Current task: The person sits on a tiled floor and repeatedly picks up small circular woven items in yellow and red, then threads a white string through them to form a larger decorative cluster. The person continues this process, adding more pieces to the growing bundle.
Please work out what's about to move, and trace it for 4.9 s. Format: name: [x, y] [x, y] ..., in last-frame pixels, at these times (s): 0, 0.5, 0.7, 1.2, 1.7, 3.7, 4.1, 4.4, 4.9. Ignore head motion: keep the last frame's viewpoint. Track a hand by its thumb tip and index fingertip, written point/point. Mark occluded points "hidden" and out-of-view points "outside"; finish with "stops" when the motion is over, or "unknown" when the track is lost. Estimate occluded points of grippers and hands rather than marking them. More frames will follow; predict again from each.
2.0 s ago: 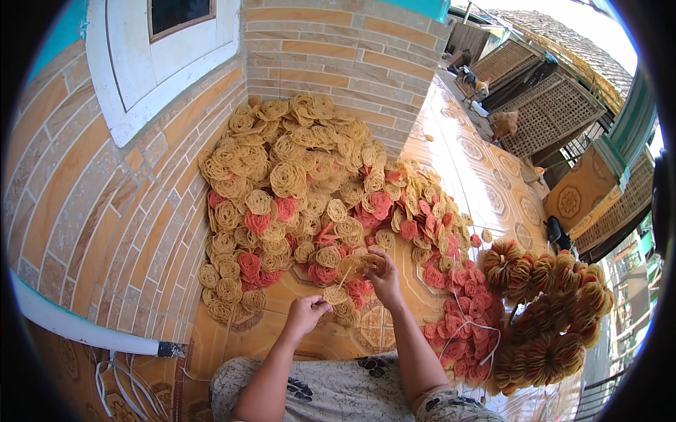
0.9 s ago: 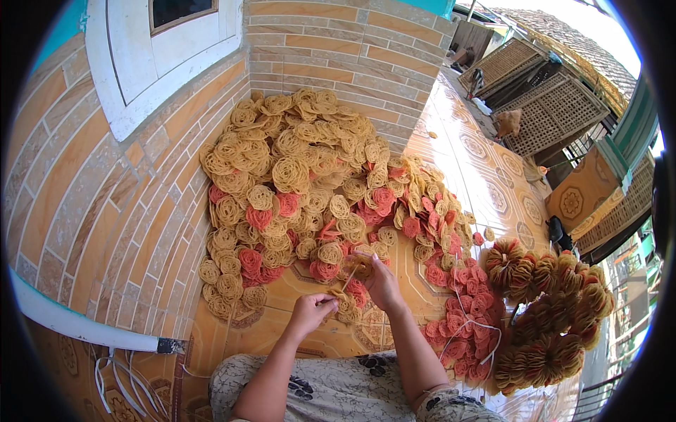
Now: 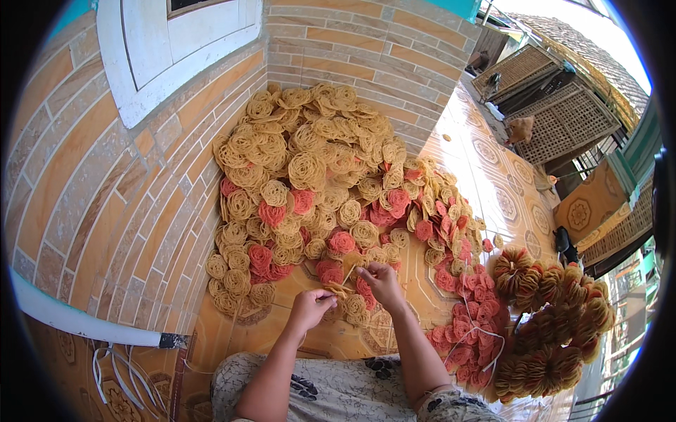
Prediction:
stick and white string with threaded woven discs: [338, 289] [325, 278] [333, 288] [339, 290] [333, 287] [342, 289] [345, 286] [344, 284] [329, 313]
yellow woven disc: hidden hidden hidden hidden hidden hidden [379, 268] [361, 261] hidden
left hand: [335, 299]/[334, 297] [321, 289]/[321, 289] [329, 299]/[326, 298] [335, 301]/[334, 300] [325, 299]/[323, 299] [335, 302]/[334, 301] [336, 302]/[334, 301] [335, 300]/[334, 300] [320, 295]/[320, 283]
right hand: [358, 269]/[363, 278] [349, 283]/[352, 266] [366, 274]/[371, 267] [370, 258]/[372, 262] [357, 278]/[364, 268] [365, 263]/[369, 264] [380, 264]/[384, 261] [371, 260]/[371, 261] [336, 298]/[342, 285]

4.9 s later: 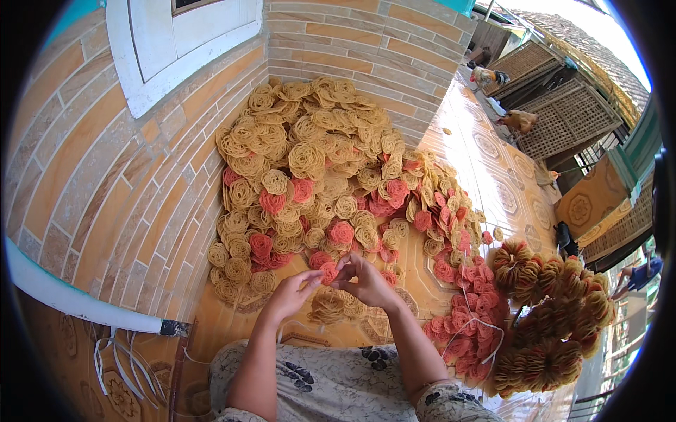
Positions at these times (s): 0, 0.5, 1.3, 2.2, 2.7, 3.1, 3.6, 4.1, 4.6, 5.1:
stick and white string with threaded woven discs: [327, 301] [317, 299] [301, 283] [319, 283] [327, 284] [332, 287] [325, 277] [337, 281] stops
left hand: [319, 283]/[320, 272] [321, 288]/[322, 289] [300, 273]/[305, 268] [323, 280]/[325, 280] [327, 286]/[328, 285] [332, 289]/[332, 288] [324, 284]/[323, 282] [332, 290]/[332, 288] stops
right hand: [335, 285]/[340, 272] [342, 259]/[347, 255] [347, 261]/[350, 248] [345, 255]/[348, 250] [358, 256]/[367, 258] [356, 265]/[363, 261] [353, 260]/[350, 250] [374, 254]/[372, 252] [362, 262]/[360, 247] [366, 254]/[361, 256]

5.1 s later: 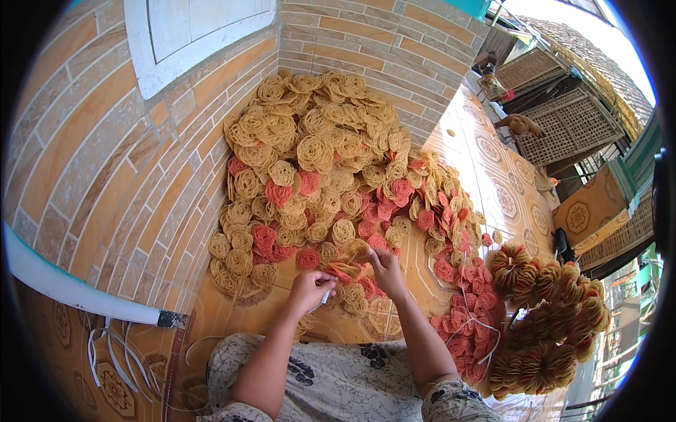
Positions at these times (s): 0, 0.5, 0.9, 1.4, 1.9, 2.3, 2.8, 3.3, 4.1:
stick and white string with threaded woven discs: [342, 272] [340, 271] [325, 292] [321, 291] [324, 290] [323, 276] [324, 265] [323, 274] [332, 280]
left hand: [334, 284]/[334, 281] [328, 279]/[328, 277] [332, 284]/[333, 289] [327, 276]/[330, 277] [330, 280]/[331, 280] [325, 273]/[326, 271] [323, 274]/[325, 270] [326, 277]/[325, 276] [333, 287]/[333, 286]
right hand: [369, 250]/[364, 252] [358, 255]/[356, 257] [361, 243]/[360, 241] [369, 248]/[368, 250] [368, 245]/[364, 245] [362, 265]/[364, 260] [391, 250]/[400, 251] [412, 237]/[412, 233] [377, 247]/[365, 250]

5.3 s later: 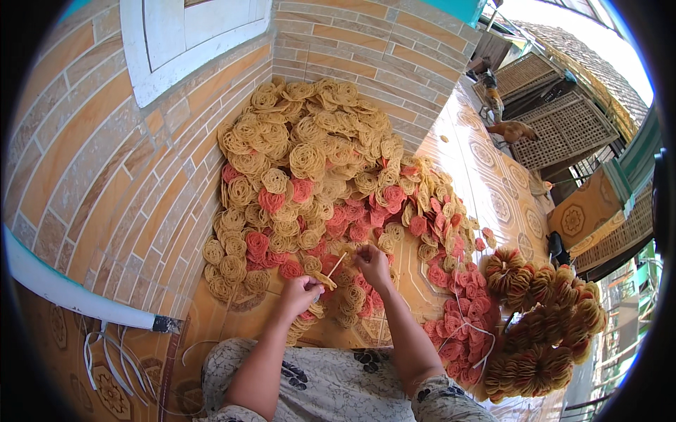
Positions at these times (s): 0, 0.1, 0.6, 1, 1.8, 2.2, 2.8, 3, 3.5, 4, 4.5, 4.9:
stick and white string with threaded woven discs: [324, 281] [324, 281] [328, 281] [328, 281] [317, 268] [320, 273] [323, 272] stops
right hand: [354, 255]/[359, 253] [355, 256]/[359, 254] [362, 257]/[372, 249] [358, 248]/[359, 249] [337, 267]/[338, 257] [342, 256]/[348, 252] [348, 251]/[352, 253] [348, 247]/[350, 251] [349, 245]/[351, 248] [344, 248]/[349, 240] stops

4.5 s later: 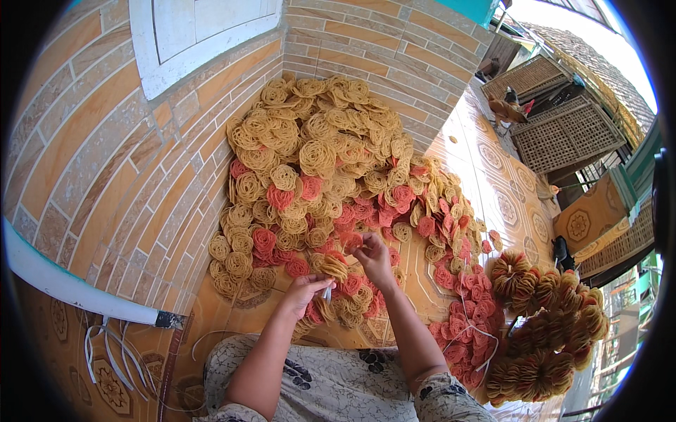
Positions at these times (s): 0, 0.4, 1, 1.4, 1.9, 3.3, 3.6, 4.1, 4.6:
stick and white string with threaded woven discs: [333, 267] [333, 267] [332, 267] [335, 265] [337, 265] [327, 279] [316, 298] [306, 294] [321, 291]
left hand: [329, 280]/[333, 278] [326, 280]/[332, 279] [329, 279]/[331, 278] [329, 278]/[328, 277] [332, 279]/[331, 276] [321, 263]/[317, 249] [327, 278]/[329, 279] [302, 266]/[306, 275] [326, 279]/[329, 291]
right hand: [353, 248]/[355, 239] [354, 249]/[359, 241] [355, 248]/[362, 241] [362, 243]/[364, 235] [365, 242]/[366, 235] [345, 259]/[347, 246] [360, 247]/[362, 237] [368, 261]/[379, 248] [351, 260]/[355, 249]

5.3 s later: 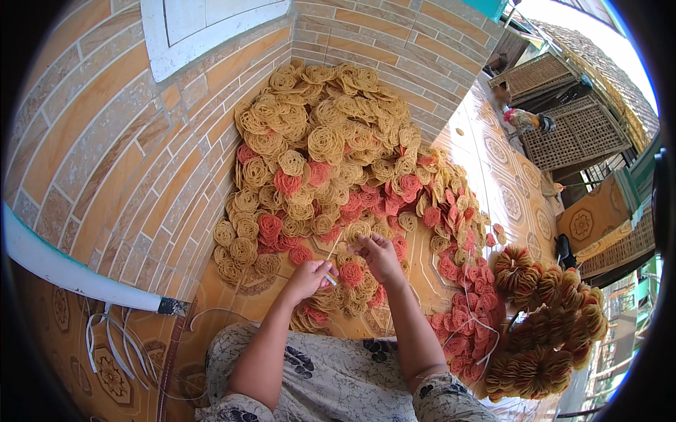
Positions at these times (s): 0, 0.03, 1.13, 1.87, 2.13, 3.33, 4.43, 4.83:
stick and white string with threaded woven discs: [326, 276] [326, 276] [331, 271] [335, 268] [332, 268] [342, 271] stops
yellow woven disc: hidden hidden hidden [363, 254] [354, 237] hidden hidden hidden
left hand: [330, 264]/[335, 276] [330, 264]/[335, 276] [334, 268]/[333, 281] [337, 272]/[334, 285] [336, 269]/[334, 283] [344, 274]/[342, 286] [336, 272]/[334, 286] [338, 273]/[336, 286]
right hand: [363, 237]/[356, 235] [362, 237]/[356, 235] [354, 257]/[355, 244] [363, 250]/[367, 245] [366, 238]/[368, 238] [379, 251]/[370, 246] [365, 250]/[371, 246] [361, 280]/[362, 260]

